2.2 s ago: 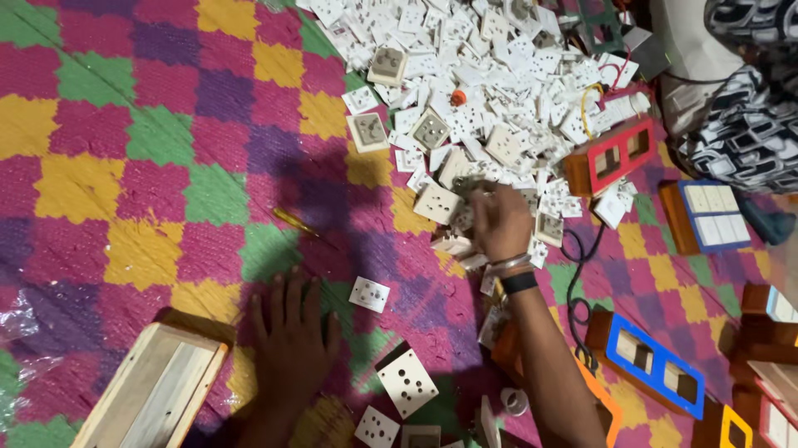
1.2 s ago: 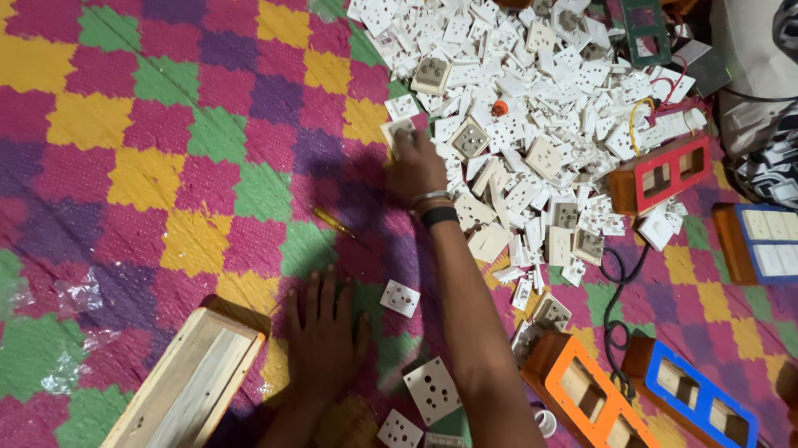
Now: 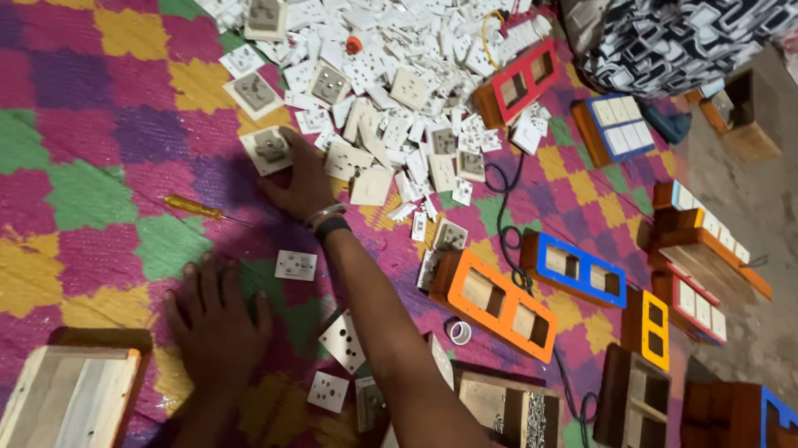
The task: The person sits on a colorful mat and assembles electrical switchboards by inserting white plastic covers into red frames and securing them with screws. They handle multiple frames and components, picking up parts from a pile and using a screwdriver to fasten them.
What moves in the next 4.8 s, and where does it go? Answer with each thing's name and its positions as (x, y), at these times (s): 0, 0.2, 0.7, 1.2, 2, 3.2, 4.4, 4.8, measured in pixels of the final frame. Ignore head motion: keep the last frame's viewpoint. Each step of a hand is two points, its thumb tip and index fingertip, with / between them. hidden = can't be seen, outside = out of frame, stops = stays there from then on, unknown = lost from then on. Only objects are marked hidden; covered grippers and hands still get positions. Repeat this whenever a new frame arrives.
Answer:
cream square switch plate: (267, 149) (267, 149) (267, 149) (267, 149) (267, 149) (267, 149) (268, 169) (294, 222)
white square rocker switch: (441, 141) (441, 141) (441, 141) (441, 141) (434, 135) (429, 265) (328, 190) (380, 261)
right hand: (253, 179)/(280, 120) (258, 183)/(290, 122) (261, 182)/(290, 126) (266, 172)/(294, 129) (398, 156)/(428, 128) (442, 278)/(444, 246) (299, 153)/(296, 166) (361, 227)/(367, 231)

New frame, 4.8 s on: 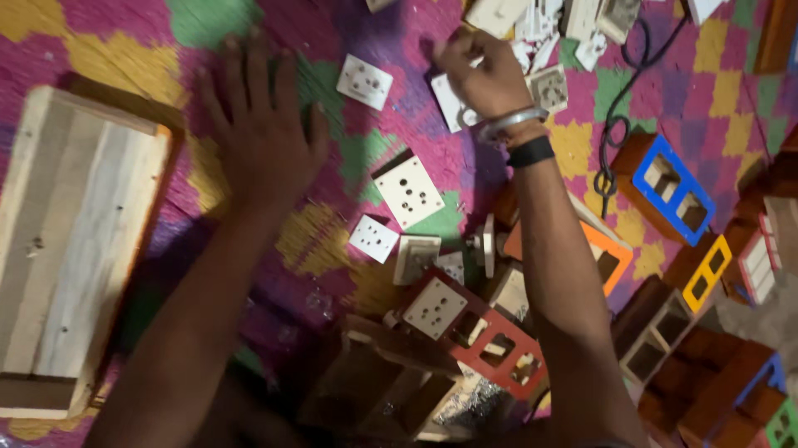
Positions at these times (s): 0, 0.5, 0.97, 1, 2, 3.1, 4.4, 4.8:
white square rocker switch: (451, 102) (494, 114) (494, 114) (494, 114) (445, 81) (439, 59) outside outside
left hand: (315, 106)/(281, 60) (308, 119)/(282, 67) (304, 120)/(278, 68) (303, 119)/(279, 68) (312, 99)/(279, 46) (313, 95)/(276, 34) (330, 92)/(284, 16) (335, 175)/(318, 104)
right hand: (446, 47)/(450, 57) (480, 226)/(492, 219) (463, 283)/(495, 265) (466, 277)/(494, 264) (429, 102)/(468, 69) (407, 71)/(467, 53) outside (632, 438)/(736, 405)

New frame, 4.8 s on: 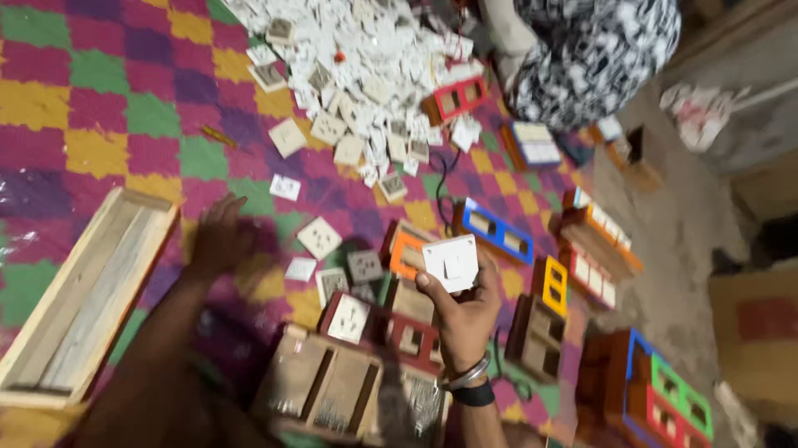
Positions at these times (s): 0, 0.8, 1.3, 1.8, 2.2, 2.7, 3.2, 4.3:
white square rocker switch: (450, 263) (437, 383) (430, 368) (422, 372) (389, 426) (359, 415) (355, 346) (244, 259)
dark red switchboard frame with socket: (384, 331) (405, 344) (408, 335) (414, 330) (389, 405) (374, 394) (373, 327) (265, 237)
left hand: (269, 219)/(259, 186) (373, 347)/(375, 304) (391, 326)/(376, 302) (400, 311)/(379, 307) (366, 384)/(350, 381) (350, 392)/(327, 388) (347, 383)/(328, 310) (270, 293)/(207, 244)
right hand: (426, 273)/(459, 245) (438, 395)/(444, 379) (432, 380)/(437, 368) (433, 376)/(435, 354) (395, 409)/(396, 392) (396, 408)/(401, 411) (397, 334)/(387, 345) (377, 185)/(385, 180)

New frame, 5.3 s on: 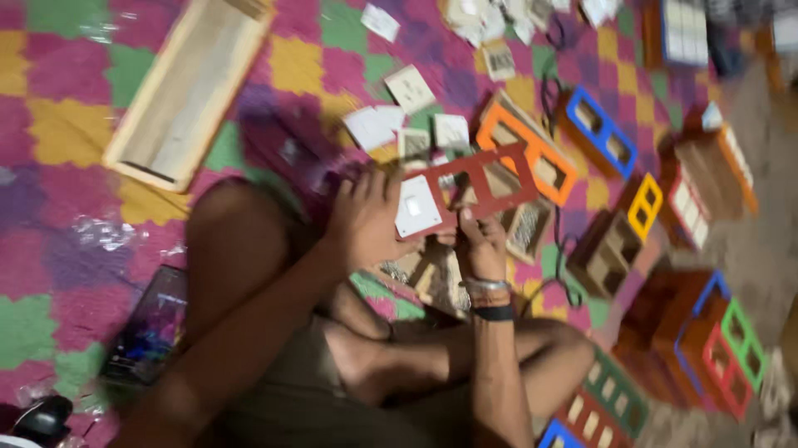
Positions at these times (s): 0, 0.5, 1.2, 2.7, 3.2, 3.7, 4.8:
white square rocker switch: (415, 207) (398, 204) (406, 206) (412, 232) (415, 228) (411, 239) (399, 207)
dark red switchboard frame with socket: (439, 199) (420, 196) (428, 195) (431, 222) (435, 215) (429, 225) (420, 197)
left hand: (411, 243)/(395, 167) (403, 235)/(380, 175) (405, 244)/(382, 177) (399, 261)/(410, 199) (414, 264)/(409, 194) (184, 342)/(149, 313) (387, 246)/(365, 180)
right hand: (472, 211)/(463, 207) (426, 272)/(432, 263) (390, 247)/(399, 246) (430, 245)/(434, 243) (452, 230)/(444, 223) (460, 231)/(445, 237) (441, 229)/(429, 231)

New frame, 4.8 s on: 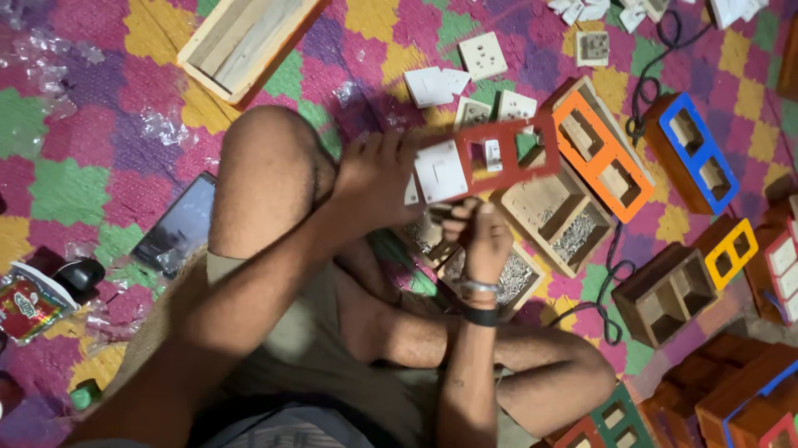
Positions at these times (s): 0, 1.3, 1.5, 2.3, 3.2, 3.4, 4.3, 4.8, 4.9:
white square rocker switch: (439, 172) (452, 221) (458, 221) (425, 143) (445, 174) (441, 170) (444, 174) (450, 187) (450, 190)
dark red switchboard frame with socket: (464, 165) (476, 214) (479, 216) (448, 131) (470, 166) (464, 162) (465, 166) (473, 181) (473, 184)
left hand: (418, 211)/(410, 135) (422, 232)/(442, 180) (431, 221)/(446, 186) (424, 183)/(394, 118) (422, 215)/(420, 139) (420, 210)/(415, 134) (424, 211)/(419, 140) (422, 222)/(428, 149) (424, 224)/(429, 150)
right hand: (480, 209)/(466, 208) (482, 208)/(485, 202) (488, 206)/(493, 207) (426, 231)/(433, 227) (446, 232)/(444, 223) (432, 235)/(432, 218) (443, 232)/(454, 224) (450, 225)/(451, 218) (450, 224)/(449, 218)

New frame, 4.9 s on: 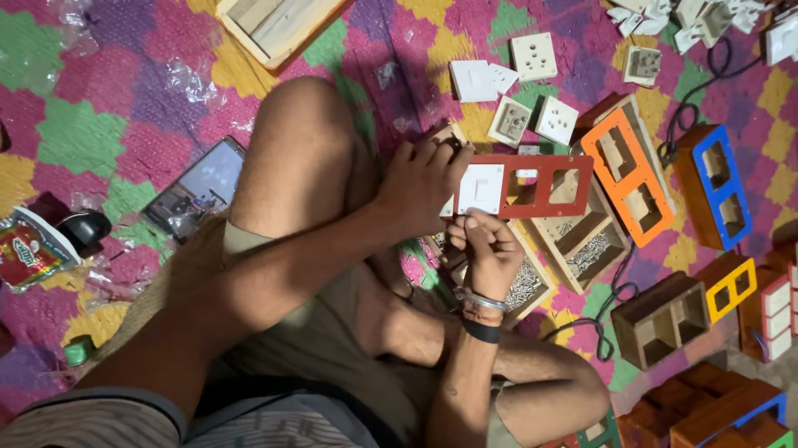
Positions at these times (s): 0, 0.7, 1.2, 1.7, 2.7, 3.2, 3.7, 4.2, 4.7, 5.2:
white square rocker switch: (480, 189) (471, 153) (470, 159) (479, 179) (484, 195) (485, 215) (488, 218) (486, 224) (491, 220) (428, 126)
dark red switchboard frame with socket: (505, 187) (495, 144) (494, 154) (505, 177) (515, 194) (511, 209) (511, 211) (508, 215) (515, 204) (450, 105)
left hand: (446, 219)/(466, 145) (451, 195)/(448, 128) (440, 198)/(446, 122) (444, 214)/(463, 135) (462, 226)/(468, 165) (455, 259)/(504, 230) (442, 275)/(507, 238) (441, 277)/(507, 239) (463, 263)/(508, 216) (371, 139)/(428, 121)
right hand: (472, 223)/(472, 216) (470, 213)/(471, 214) (435, 223)/(443, 221) (480, 224)/(482, 214) (540, 229)/(538, 235) (541, 225)/(531, 224) (547, 220)/(528, 220) (545, 224)/(528, 222) (561, 228)/(529, 214) (503, 273)/(504, 268)

